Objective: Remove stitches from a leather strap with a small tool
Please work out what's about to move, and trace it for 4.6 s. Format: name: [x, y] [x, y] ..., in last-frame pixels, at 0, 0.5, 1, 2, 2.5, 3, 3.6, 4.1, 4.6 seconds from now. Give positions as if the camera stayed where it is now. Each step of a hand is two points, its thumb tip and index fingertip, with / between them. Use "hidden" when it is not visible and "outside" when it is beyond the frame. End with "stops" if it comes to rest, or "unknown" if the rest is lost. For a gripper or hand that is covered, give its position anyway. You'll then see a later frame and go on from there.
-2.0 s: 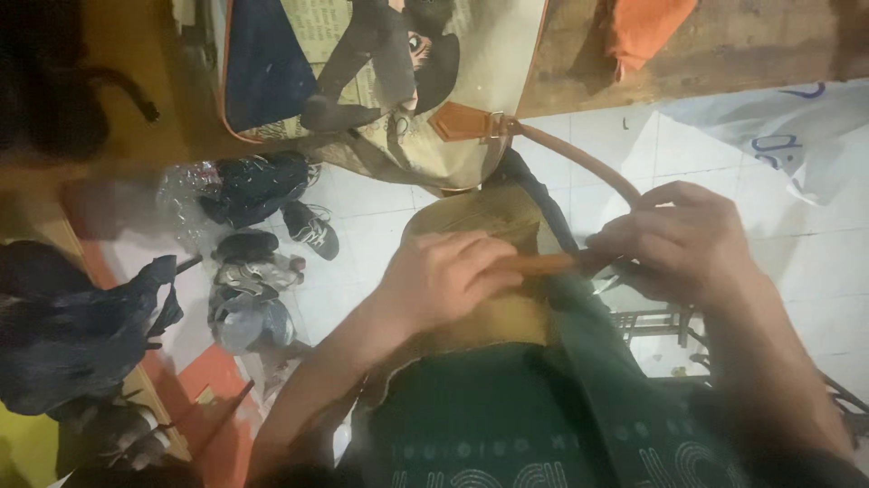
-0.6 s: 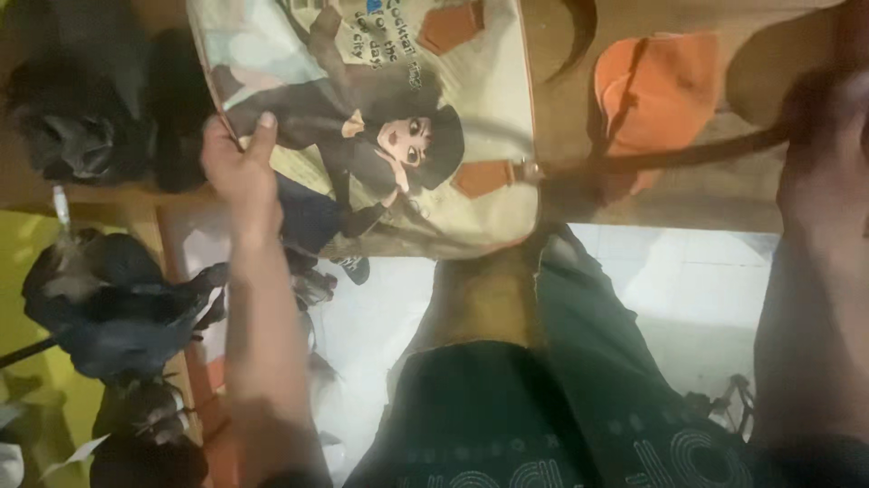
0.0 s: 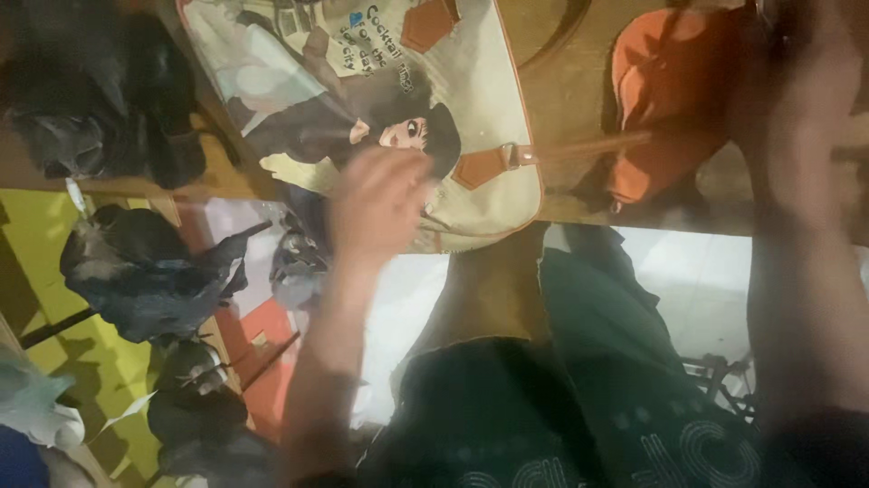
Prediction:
printed canvas bag with leather strap: [364, 102] [382, 99] [381, 90] [426, 103] [389, 92] [417, 109] [446, 106] [456, 107] [467, 102]
small black thread snips: hidden [555, 166] [558, 158] [564, 157] [601, 225] [517, 246] [518, 233] [517, 229] [505, 229]
left hand: [426, 174]/[419, 150] [502, 190]/[488, 155] [489, 186]/[486, 155] [467, 229]/[486, 222] [491, 186]/[511, 149] [555, 146]/[582, 135] [566, 178]/[565, 164] [576, 171]/[571, 161] [581, 168]/[571, 158]
right hand: [767, 8]/[766, 16] [560, 172]/[559, 150] [576, 160]/[580, 149] [583, 159]/[567, 141] [594, 197]/[606, 192] [508, 254]/[531, 235] [505, 231]/[522, 213] [504, 230]/[522, 215] [497, 235]/[524, 218]

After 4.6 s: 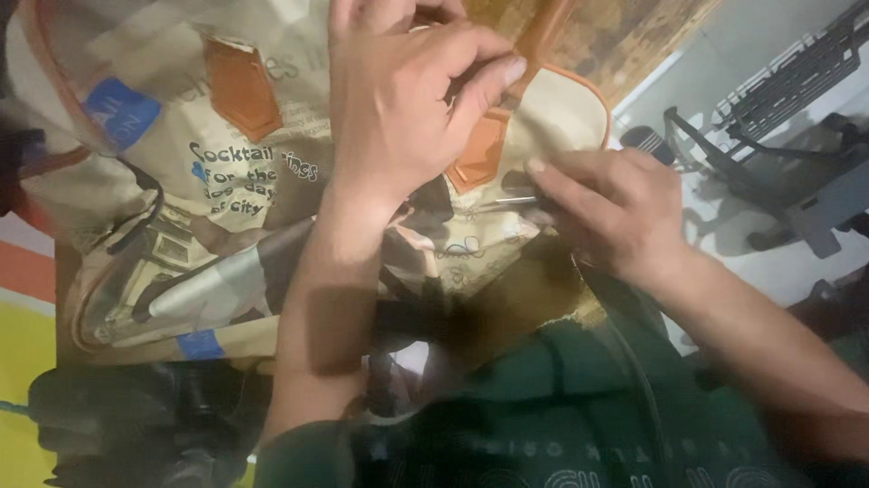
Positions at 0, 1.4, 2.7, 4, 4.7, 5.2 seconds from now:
printed canvas bag with leather strap: [310, 197] [332, 205] [333, 183] [323, 180] [306, 177] [302, 178]
small black thread snips: [530, 198] [531, 176] [543, 135] [538, 125] stops
left hand: [521, 53]/[497, 59] [524, 51]/[498, 61] [529, 46]/[502, 56] [521, 51]/[498, 55] [501, 49]/[480, 41] [496, 48]/[480, 39]
right hand: [529, 209]/[534, 167] [536, 193]/[544, 161] [553, 160]/[557, 116] [549, 150]/[549, 104] stops

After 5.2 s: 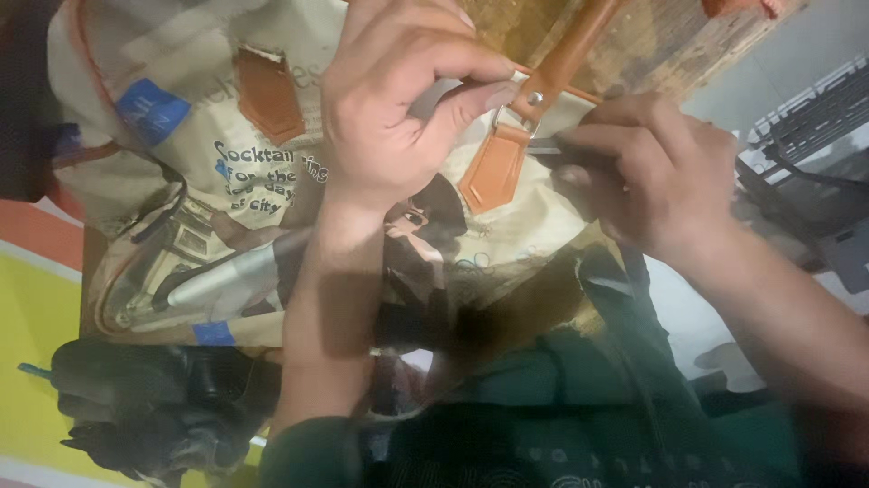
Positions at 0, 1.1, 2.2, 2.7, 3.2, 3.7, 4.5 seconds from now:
printed canvas bag with leather strap: [315, 197] [315, 198] [310, 209] [338, 199] [363, 217] [369, 203] [355, 199]
small black thread snips: [559, 149] [560, 149] [562, 148] [572, 149] stops
left hand: [521, 77]/[505, 67] [518, 78]/[503, 66] [507, 136]/[484, 108] [508, 206]/[473, 181] [527, 149]/[527, 128] [533, 118]/[542, 69] [518, 133]/[486, 111]
right hand: [568, 173]/[574, 131] [569, 169]/[573, 131] [567, 167]/[576, 125] [576, 166]/[584, 129] [570, 161]/[595, 127] [574, 146]/[586, 126] [585, 160]/[583, 132]

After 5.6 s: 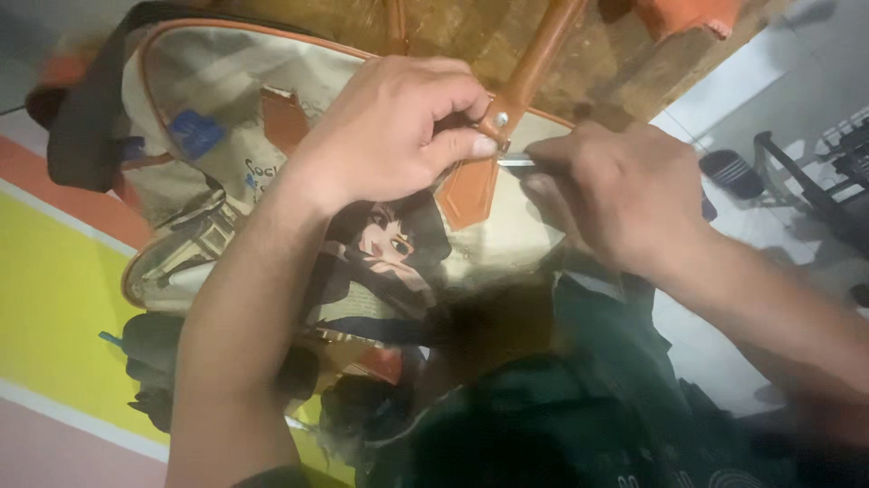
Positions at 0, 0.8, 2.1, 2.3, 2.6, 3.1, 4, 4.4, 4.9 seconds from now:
printed canvas bag with leather strap: [333, 210] [330, 204] [326, 203] [324, 202] [325, 202] [327, 201] [320, 199] [321, 196] [330, 185]
small black thread snips: [531, 163] [524, 158] [528, 160] [527, 159] [520, 159] [520, 158] [523, 161] [526, 161] [549, 167]
left hand: [490, 146]/[462, 132] [489, 144]/[462, 129] [490, 139]/[458, 125] [490, 141]/[460, 123] [487, 138]/[464, 124] [488, 136]/[462, 123] [485, 136]/[458, 120] [485, 136]/[461, 122] [497, 159]/[474, 155]
right hand: [526, 167]/[564, 195] [526, 170]/[553, 176] [523, 174]/[533, 154] [519, 173]/[535, 164] [508, 169]/[545, 178] [509, 173]/[534, 169] [509, 178]/[526, 163] [519, 183]/[544, 160] [533, 193]/[543, 158]

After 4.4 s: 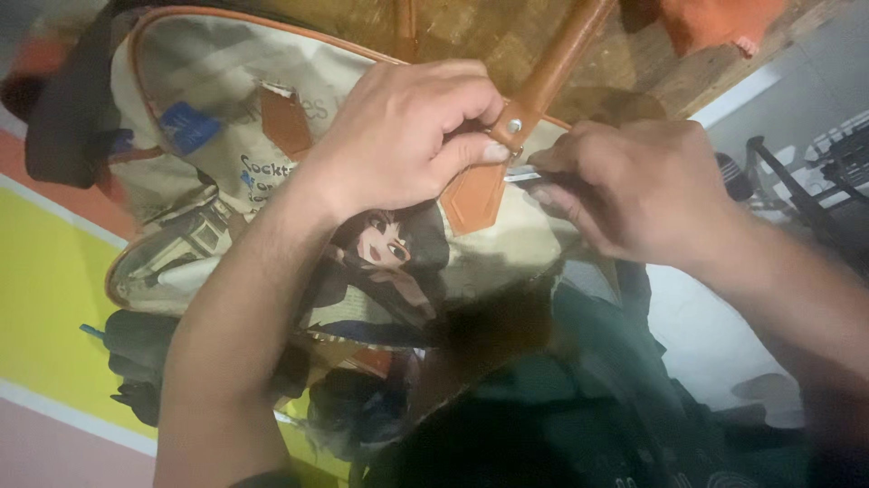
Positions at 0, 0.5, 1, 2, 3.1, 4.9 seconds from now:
printed canvas bag with leather strap: [329, 206] [343, 197] [356, 198] [348, 191] [343, 193] [326, 222]
small black thread snips: [540, 175] [566, 183] [581, 177] [547, 178] [535, 180] hidden
left hand: [501, 148]/[477, 134] [517, 177]/[492, 170] [516, 166]/[496, 173] [508, 164]/[487, 171] [500, 155]/[489, 145] [500, 147]/[514, 147]
right hand: [534, 198]/[559, 174] [549, 209]/[558, 173] [567, 200]/[560, 162] [544, 197]/[568, 179] [535, 196]/[567, 181] unknown

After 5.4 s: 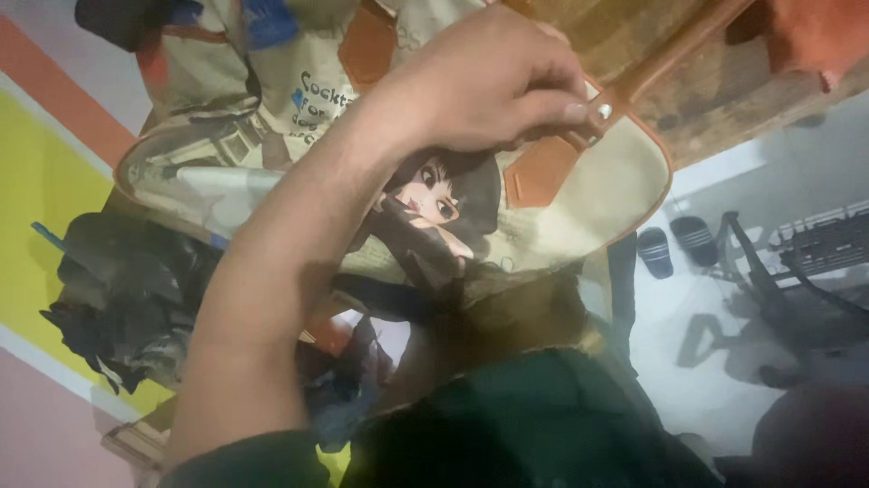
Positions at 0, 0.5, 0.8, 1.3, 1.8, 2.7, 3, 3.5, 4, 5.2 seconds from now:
printed canvas bag with leather strap: [380, 149] [378, 143] [380, 150] [376, 141] [371, 144] [368, 143] stops
small black thread snips: hidden hidden [619, 233] [607, 192] [604, 186] [603, 182] [601, 181] [599, 176] [604, 180] [605, 182]
left hand: [586, 114]/[579, 115] [581, 147]/[580, 131] [582, 136]/[561, 130] [578, 144]/[557, 123] [587, 136]/[554, 120] [589, 129]/[558, 111] [585, 129]/[556, 109] [591, 108]/[548, 119] [589, 107]/[562, 113] [589, 107]/[550, 121]

